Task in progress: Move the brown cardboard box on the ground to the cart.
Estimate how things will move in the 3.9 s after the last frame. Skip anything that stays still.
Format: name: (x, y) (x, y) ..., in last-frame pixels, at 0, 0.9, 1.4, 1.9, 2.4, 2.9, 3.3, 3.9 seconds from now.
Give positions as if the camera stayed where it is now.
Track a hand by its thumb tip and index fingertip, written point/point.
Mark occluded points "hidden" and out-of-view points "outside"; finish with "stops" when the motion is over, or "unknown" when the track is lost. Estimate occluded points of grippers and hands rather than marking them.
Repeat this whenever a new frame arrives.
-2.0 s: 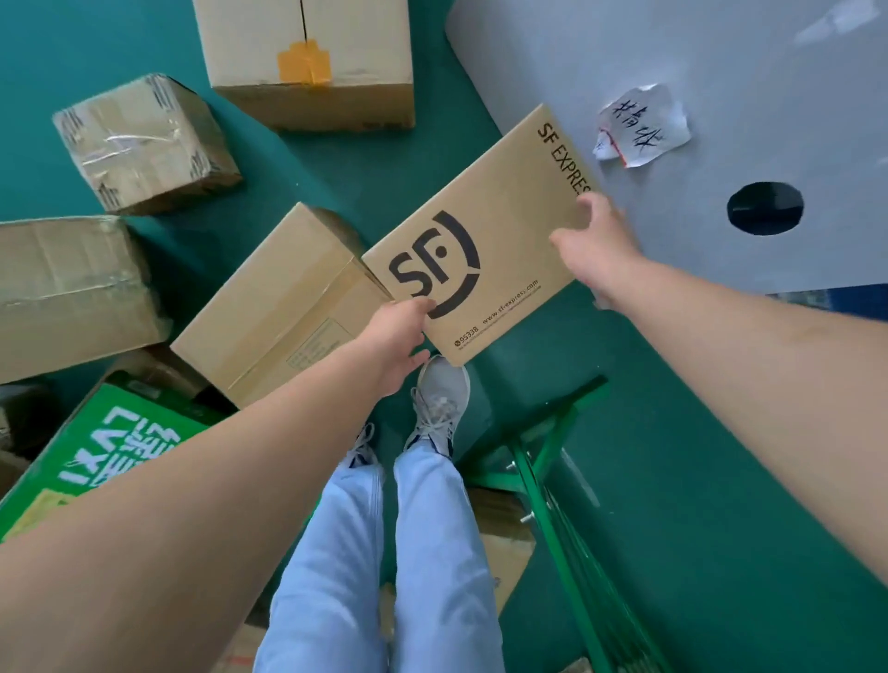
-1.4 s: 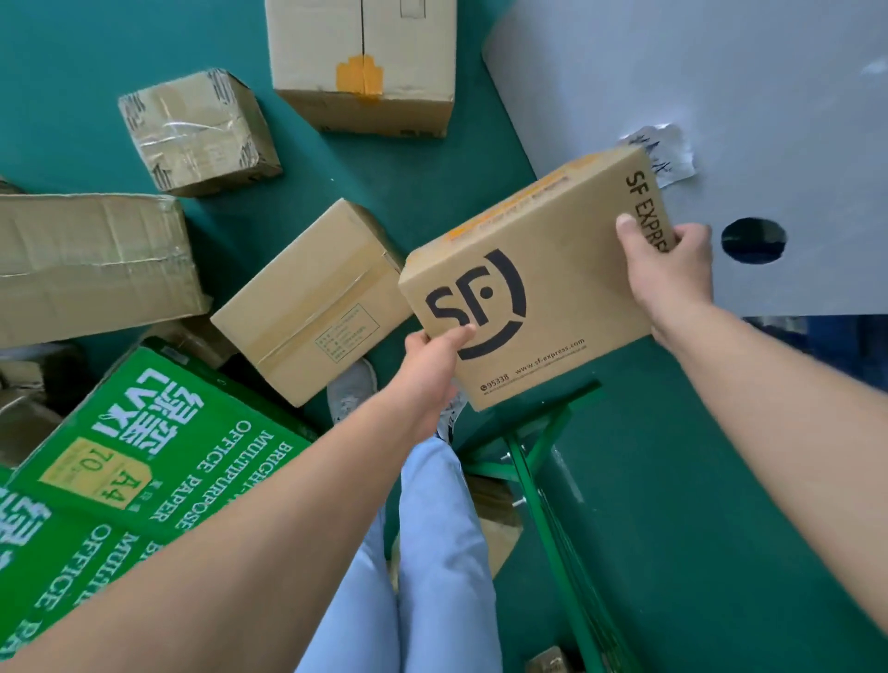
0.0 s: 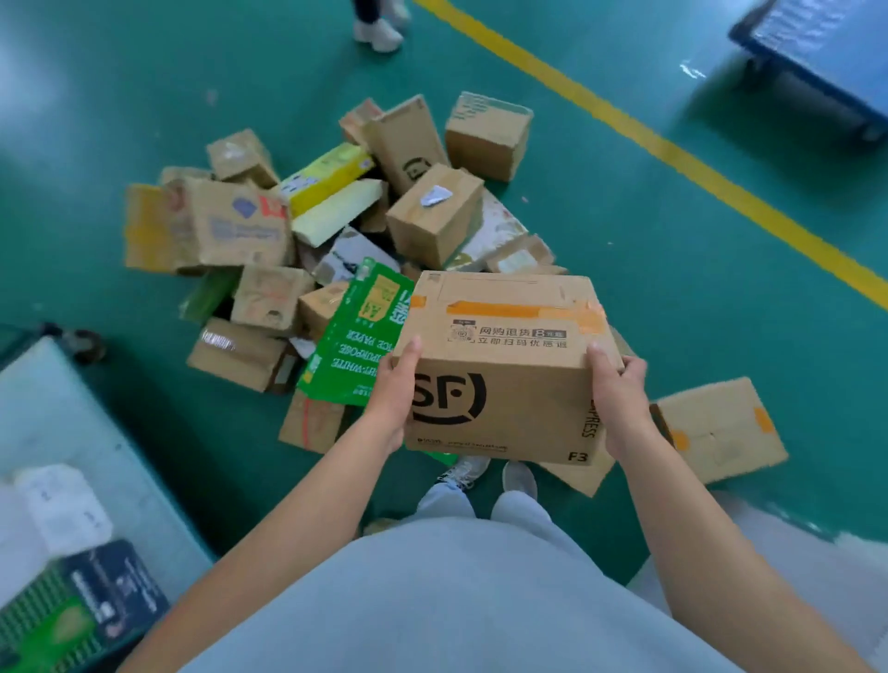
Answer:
SF Express cardboard box with orange tape strip: (502, 365) (336, 455) (138, 483) outside outside outside outside outside
left hand: (417, 337)/(413, 358) (226, 528)/(252, 530) (42, 578)/(83, 584) outside outside outside outside outside
right hand: (601, 347)/(615, 359) (380, 363)/(407, 343) (154, 398)/(193, 371) outside outside outside outside outside

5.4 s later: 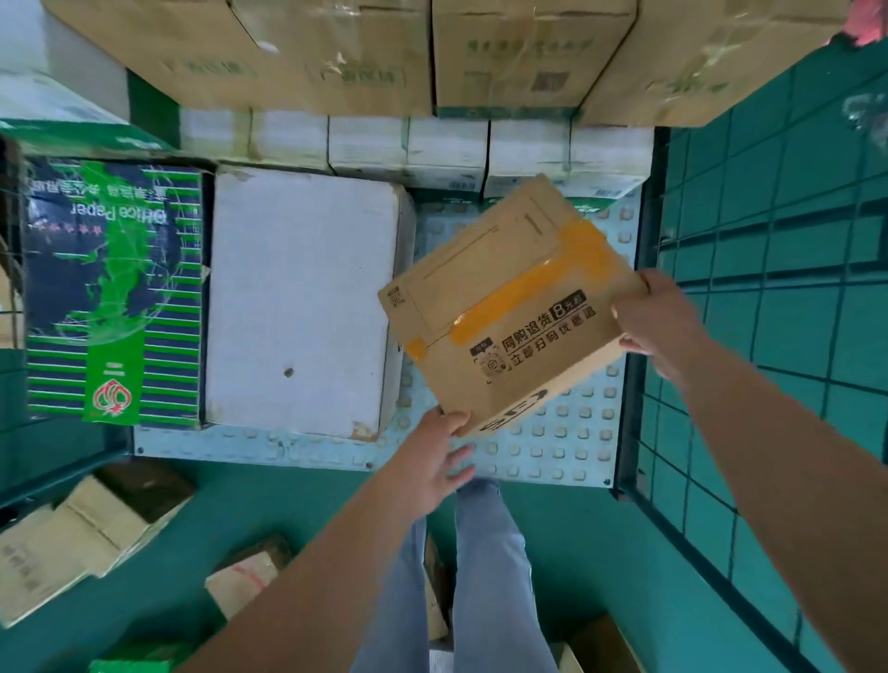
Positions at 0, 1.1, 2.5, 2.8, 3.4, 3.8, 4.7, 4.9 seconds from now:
SF Express cardboard box with orange tape strip: (511, 308) (479, 288) (473, 273) (473, 273) (473, 273) (473, 273) hidden hidden
left hand: (471, 420)/(468, 412) (438, 364)/(439, 374) (471, 404)/(464, 401) (471, 571)/(456, 494) outside outside outside outside
right hand: (624, 310)/(618, 282) (530, 319)/(545, 296) (554, 434)/(569, 377) (596, 627)/(585, 516) outside outside outside outside

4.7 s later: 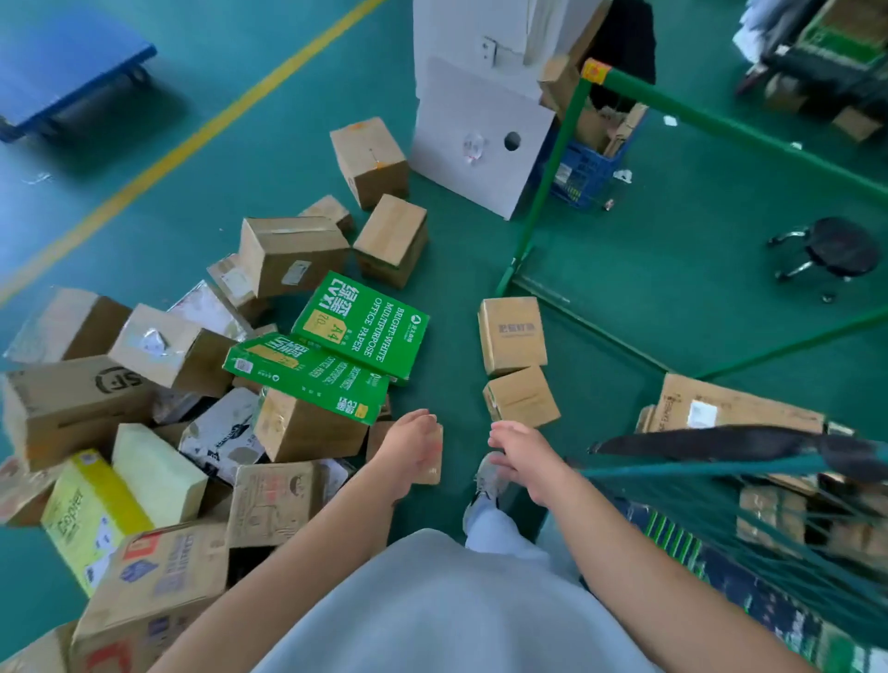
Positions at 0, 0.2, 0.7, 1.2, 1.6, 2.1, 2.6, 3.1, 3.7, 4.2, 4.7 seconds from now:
brown cardboard box with orange tape patches: (369, 162) (369, 162) (369, 162) (369, 162) (369, 162) (369, 162) (369, 162) (369, 162) (369, 162) (376, 162) (370, 141)
left hand: (436, 429)/(439, 418) (468, 377)/(468, 365) (506, 287)/(500, 282) (460, 232)/(456, 231) (393, 159)/(390, 161) (361, 100)/(356, 100) (374, 81)/(371, 91) (378, 105)/(375, 114) (364, 169)/(353, 177) (364, 161)/(357, 169) (338, 105)/(328, 119)
right hand: (495, 434)/(490, 427) (524, 379)/(515, 374) (553, 303)/(542, 300) (512, 237)/(505, 237) (431, 156)/(426, 157) (402, 90)/(396, 94) (410, 69)/(404, 72) (417, 90)/(414, 93) (405, 153)/(408, 155) (398, 153)/(407, 156) (374, 85)/(386, 91)

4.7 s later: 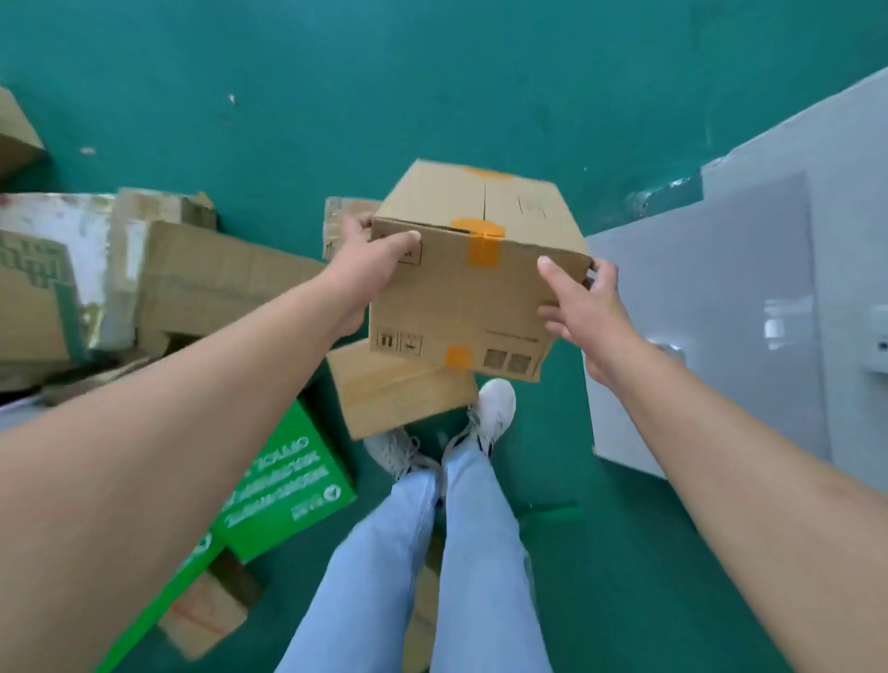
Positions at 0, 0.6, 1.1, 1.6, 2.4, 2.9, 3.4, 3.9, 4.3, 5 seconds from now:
brown cardboard box with orange tape patches: (476, 271) (112, 486) outside outside outside outside outside outside outside outside
left hand: (412, 232)/(381, 223) outside unknown

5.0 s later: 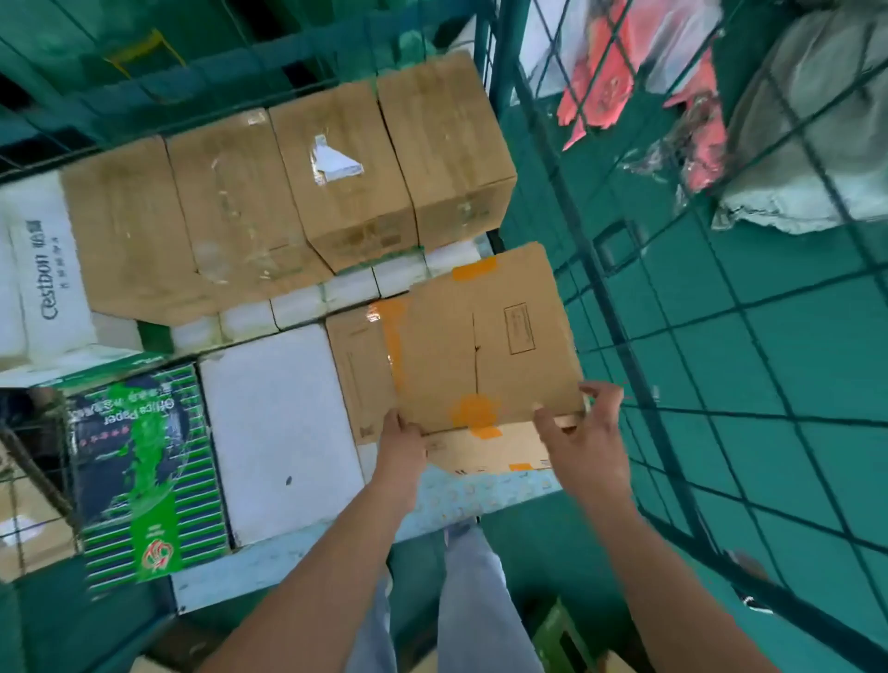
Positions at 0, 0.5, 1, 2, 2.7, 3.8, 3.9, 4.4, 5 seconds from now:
brown cardboard box with orange tape patches: (488, 358) (489, 359) (483, 318) (471, 306) (300, 407) (119, 451) (127, 448) (131, 433) (102, 423)
left hand: (407, 433)/(411, 410) (408, 449)/(410, 427) (435, 422)/(424, 396) (433, 385)/(416, 387) (156, 524)/(168, 523) outside/(11, 565) (2, 555)/(22, 553) (14, 535)/(27, 535) (7, 607)/(27, 594)
right hand: (539, 409)/(581, 394) (508, 401)/(549, 372) (544, 382)/(571, 352) (520, 361)/(558, 323) (246, 438)/(299, 377) (50, 530)/(110, 479) (69, 519)/(122, 469) (80, 506)/(111, 460) (69, 559)/(102, 525)

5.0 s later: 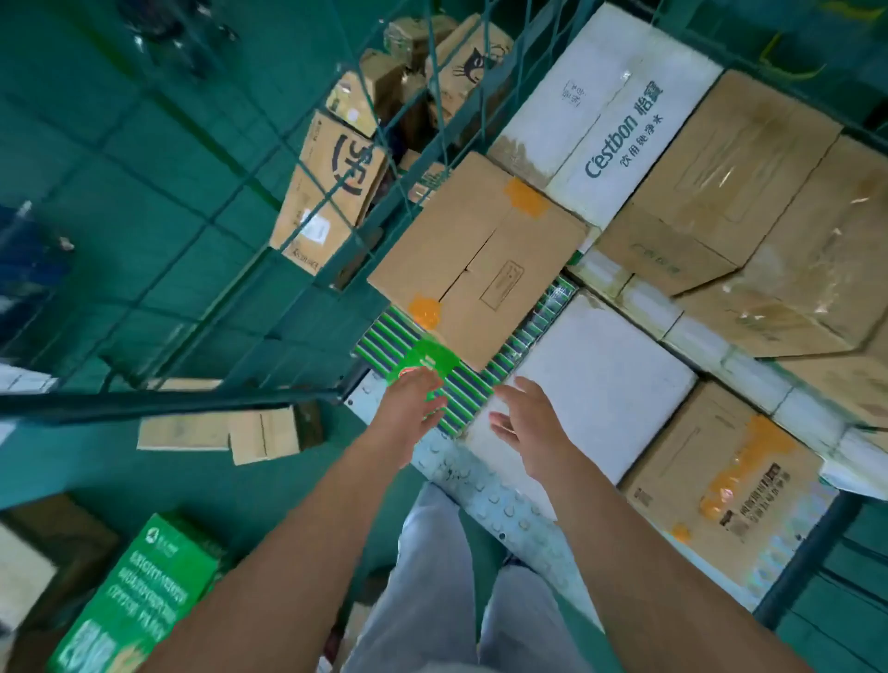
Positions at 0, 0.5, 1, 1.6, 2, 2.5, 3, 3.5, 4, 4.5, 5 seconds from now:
left hand: (436, 377)/(442, 376) (372, 630)/(380, 598) outside outside outside outside outside outside outside outside outside
right hand: (496, 394)/(510, 381) (448, 605)/(445, 587) outside outside outside outside outside outside outside outside outside

